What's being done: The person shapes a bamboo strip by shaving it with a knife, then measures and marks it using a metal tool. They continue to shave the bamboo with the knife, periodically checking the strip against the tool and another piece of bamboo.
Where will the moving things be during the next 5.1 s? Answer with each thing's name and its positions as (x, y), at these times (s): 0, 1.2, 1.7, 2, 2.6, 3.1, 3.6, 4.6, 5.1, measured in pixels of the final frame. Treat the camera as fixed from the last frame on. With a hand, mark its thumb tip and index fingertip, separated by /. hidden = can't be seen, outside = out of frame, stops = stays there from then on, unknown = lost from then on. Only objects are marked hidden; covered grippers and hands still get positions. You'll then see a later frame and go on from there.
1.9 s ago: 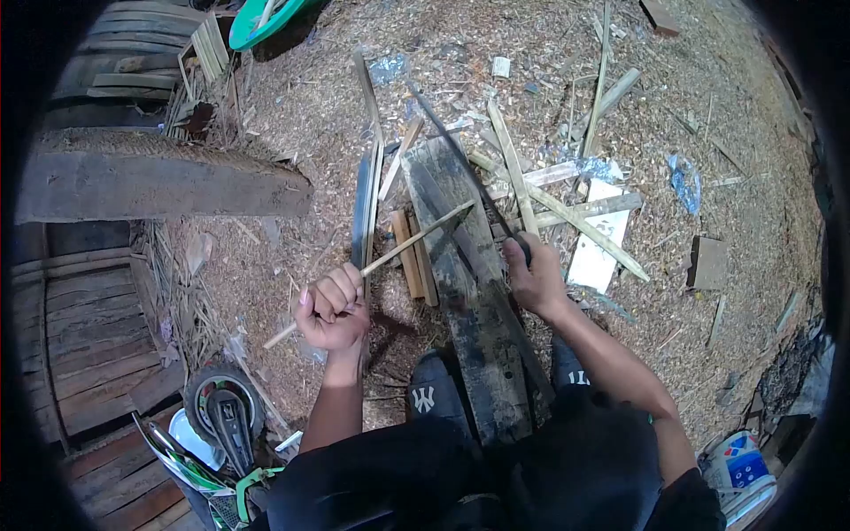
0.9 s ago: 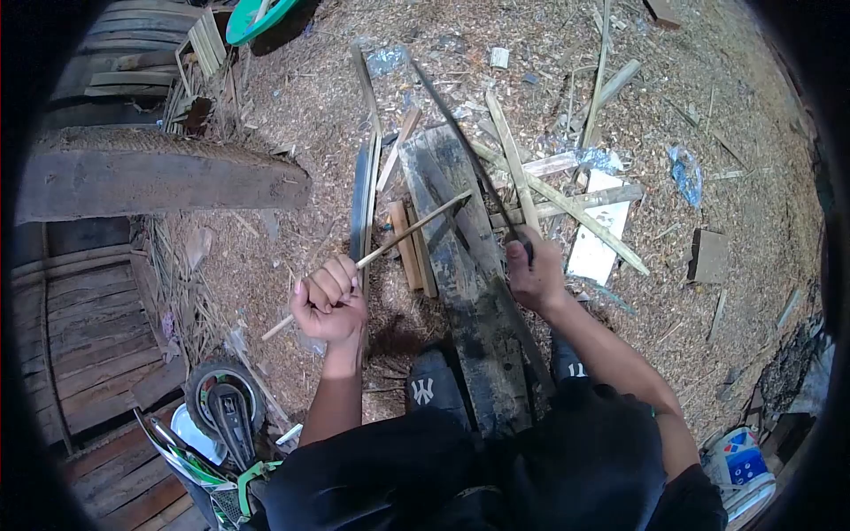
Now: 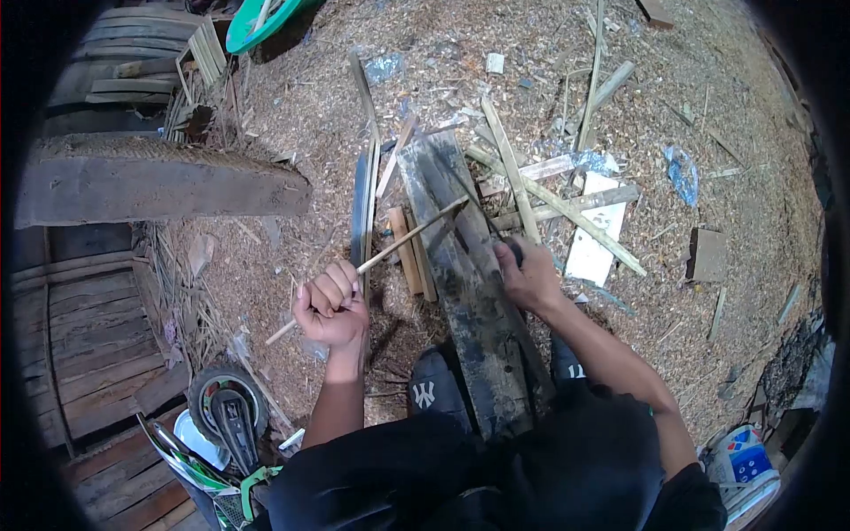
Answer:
pointed bamboo strip: (371, 263) (367, 265) (365, 265) (367, 267) (355, 248) (382, 242) (405, 253) (365, 209) (398, 202)
long knife with black handle: (478, 206) (468, 209) (472, 211) (474, 208) (514, 207) (584, 173) (587, 183) stops
left hand: (297, 289)/(324, 317) (295, 286)/(322, 315) (297, 287)/(324, 315) (298, 289)/(326, 317) (278, 256)/(297, 285) (295, 253)/(305, 274) (296, 251)/(320, 261) (237, 235)/(255, 218) (260, 227)/(265, 211)
right hand: (495, 245)/(507, 256) (496, 247)/(511, 258) (498, 250)/(513, 259) (504, 249)/(520, 258) (515, 248)/(526, 264) (568, 231)/(571, 210) (560, 228)/(553, 225) (639, 169)/(618, 146) (649, 177)/(632, 144)

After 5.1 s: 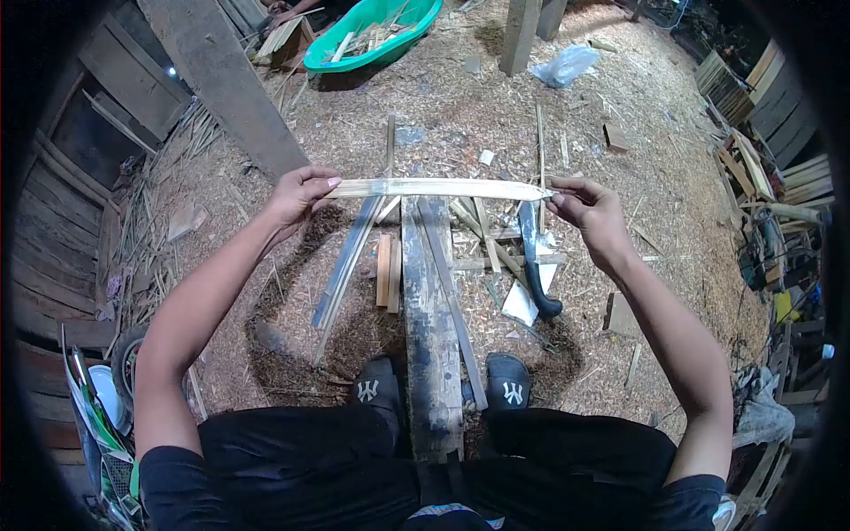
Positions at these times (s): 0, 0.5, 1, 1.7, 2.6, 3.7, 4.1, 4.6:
left hand: (335, 177)/(335, 173) (342, 173)/(341, 165) (349, 164)/(349, 158) (362, 184)/(360, 170) (365, 198)/(365, 186) (352, 173)/(348, 190) (355, 175)/(350, 193) (356, 181)/(355, 195)
right hand: (560, 198)/(553, 184) (562, 198)/(556, 186) (566, 197)/(561, 187) (558, 204)/(555, 191) (558, 206)/(557, 195) (536, 208)/(546, 196) (535, 216)/(549, 205) (535, 222)/(548, 213)

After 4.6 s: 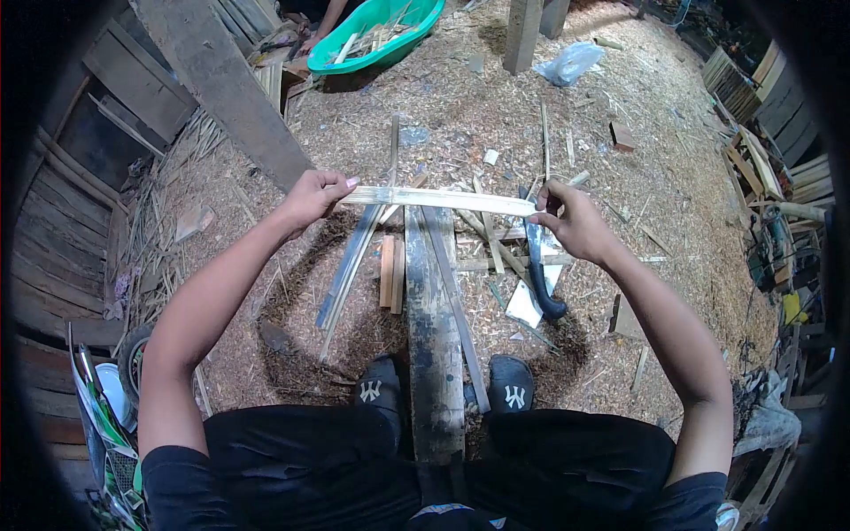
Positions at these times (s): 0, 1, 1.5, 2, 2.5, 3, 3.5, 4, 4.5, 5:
pointed bamboo strip: (440, 198) (413, 206) (394, 211) (397, 226) (370, 200) (365, 181) (378, 187) (390, 210) (385, 227) (387, 227)
long knife with black handle: (535, 250) (535, 250) (535, 250) (535, 250) (535, 250) (535, 250) (537, 239) (466, 247) (453, 246) (465, 219)
left hand: (354, 182)/(354, 196) (340, 215)/(342, 220) (335, 226)/(336, 212) (341, 245)/(343, 236) (316, 176)/(326, 182) (322, 149)/(330, 175) (359, 155)/(359, 191) (348, 180)/(347, 214) (332, 202)/(337, 233) (331, 203)/(339, 233)
right hand: (536, 222)/(549, 212) (494, 189)/(489, 187) (480, 199)/(471, 188) (475, 208)/(467, 200) (458, 212)/(451, 205) (511, 236)/(507, 233) (531, 272)/(543, 277) (480, 275)/(480, 301) (466, 264)/(465, 284) (476, 253)/(471, 271)

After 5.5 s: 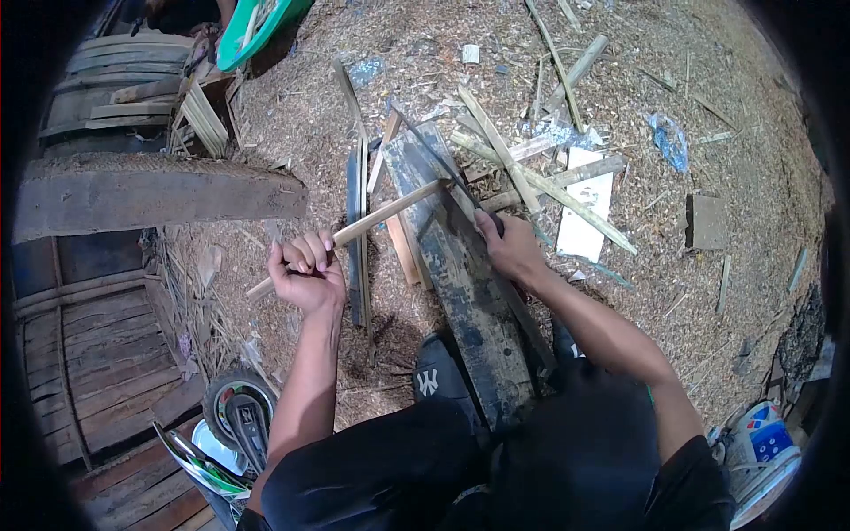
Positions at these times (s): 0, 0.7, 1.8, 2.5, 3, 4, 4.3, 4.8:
pointed bamboo strip: (351, 231) (354, 229) hidden (351, 233) (352, 231) (351, 231) (347, 221) (343, 215)
right hand: (479, 213)/(492, 231) (483, 206)/(494, 227) (483, 205)/(491, 221) (477, 213)/(489, 229) (479, 216)/(491, 233) (488, 211)/(500, 226) (495, 206)/(506, 234) (498, 211)/(511, 244)

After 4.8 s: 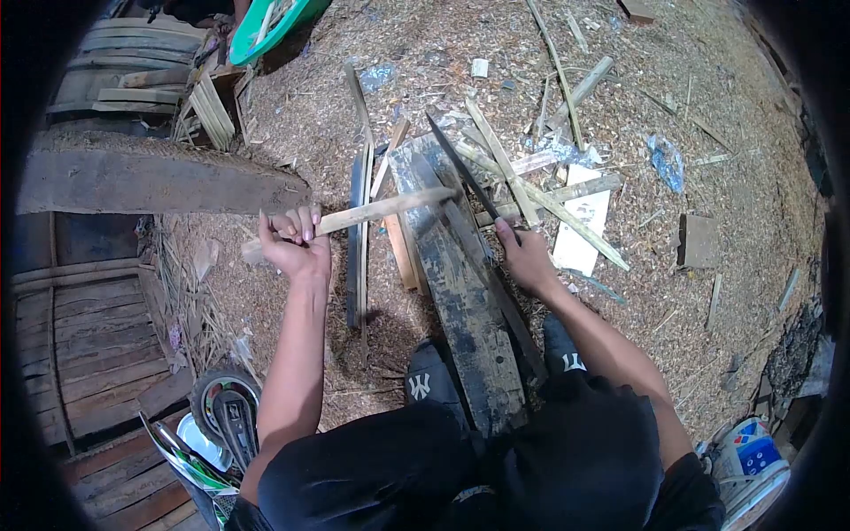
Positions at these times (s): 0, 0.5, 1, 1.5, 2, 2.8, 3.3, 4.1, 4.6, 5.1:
pointed bamboo strip: (349, 216) (356, 237) (367, 258) stops
long knife with black handle: (471, 183) (459, 197) (465, 191) (463, 199) (467, 213) (488, 182) (476, 200) (477, 220) (481, 191) (485, 206)
left hand: (260, 212)/(285, 239) (277, 239)/(310, 277) (298, 277)/(328, 308) stops
right hand: (498, 222)/(508, 255) (492, 230)/(500, 258) (492, 234)/(500, 260) (496, 232)/(502, 253) (491, 240)/(501, 256) (507, 230)/(513, 258) stops

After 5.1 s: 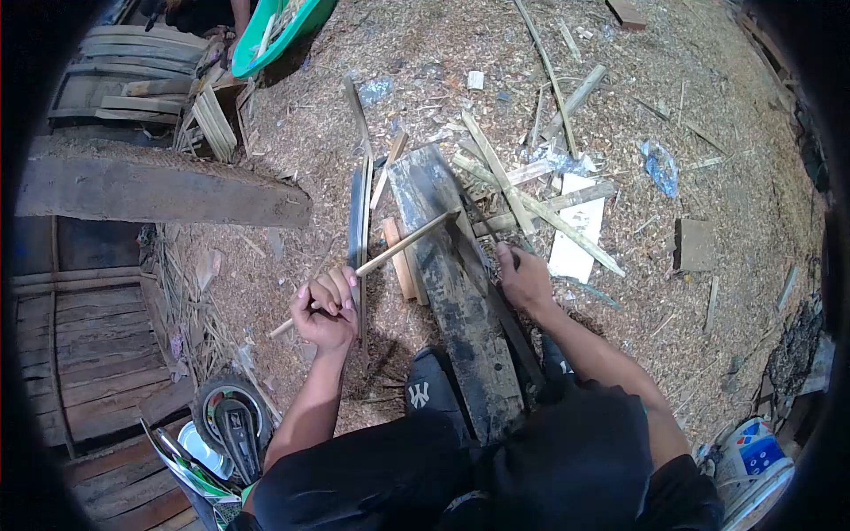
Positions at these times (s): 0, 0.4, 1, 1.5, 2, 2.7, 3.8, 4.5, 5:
pointed bamboo strip: (368, 267) (349, 255) (352, 247) (346, 248) (344, 255) (362, 288) stops
long knife with black handle: (481, 216) (497, 221) (530, 202) (529, 208) (521, 210) (460, 223) (447, 219) (449, 220) (456, 227)
left hand: (299, 288)/(325, 313) (276, 261)/(294, 284) (267, 260)/(276, 277) (254, 253)/(274, 280) (282, 256)/(313, 286) (317, 315)/(352, 322) (306, 316)/(335, 327) stops
right hand: (501, 246)/(505, 257) (505, 246)/(514, 265) (530, 231)/(534, 213) (523, 240)/(530, 236) (525, 253)/(537, 255) (488, 266)/(501, 280) (479, 265)/(495, 266) (482, 260)/(500, 257) (484, 262)/(500, 259)

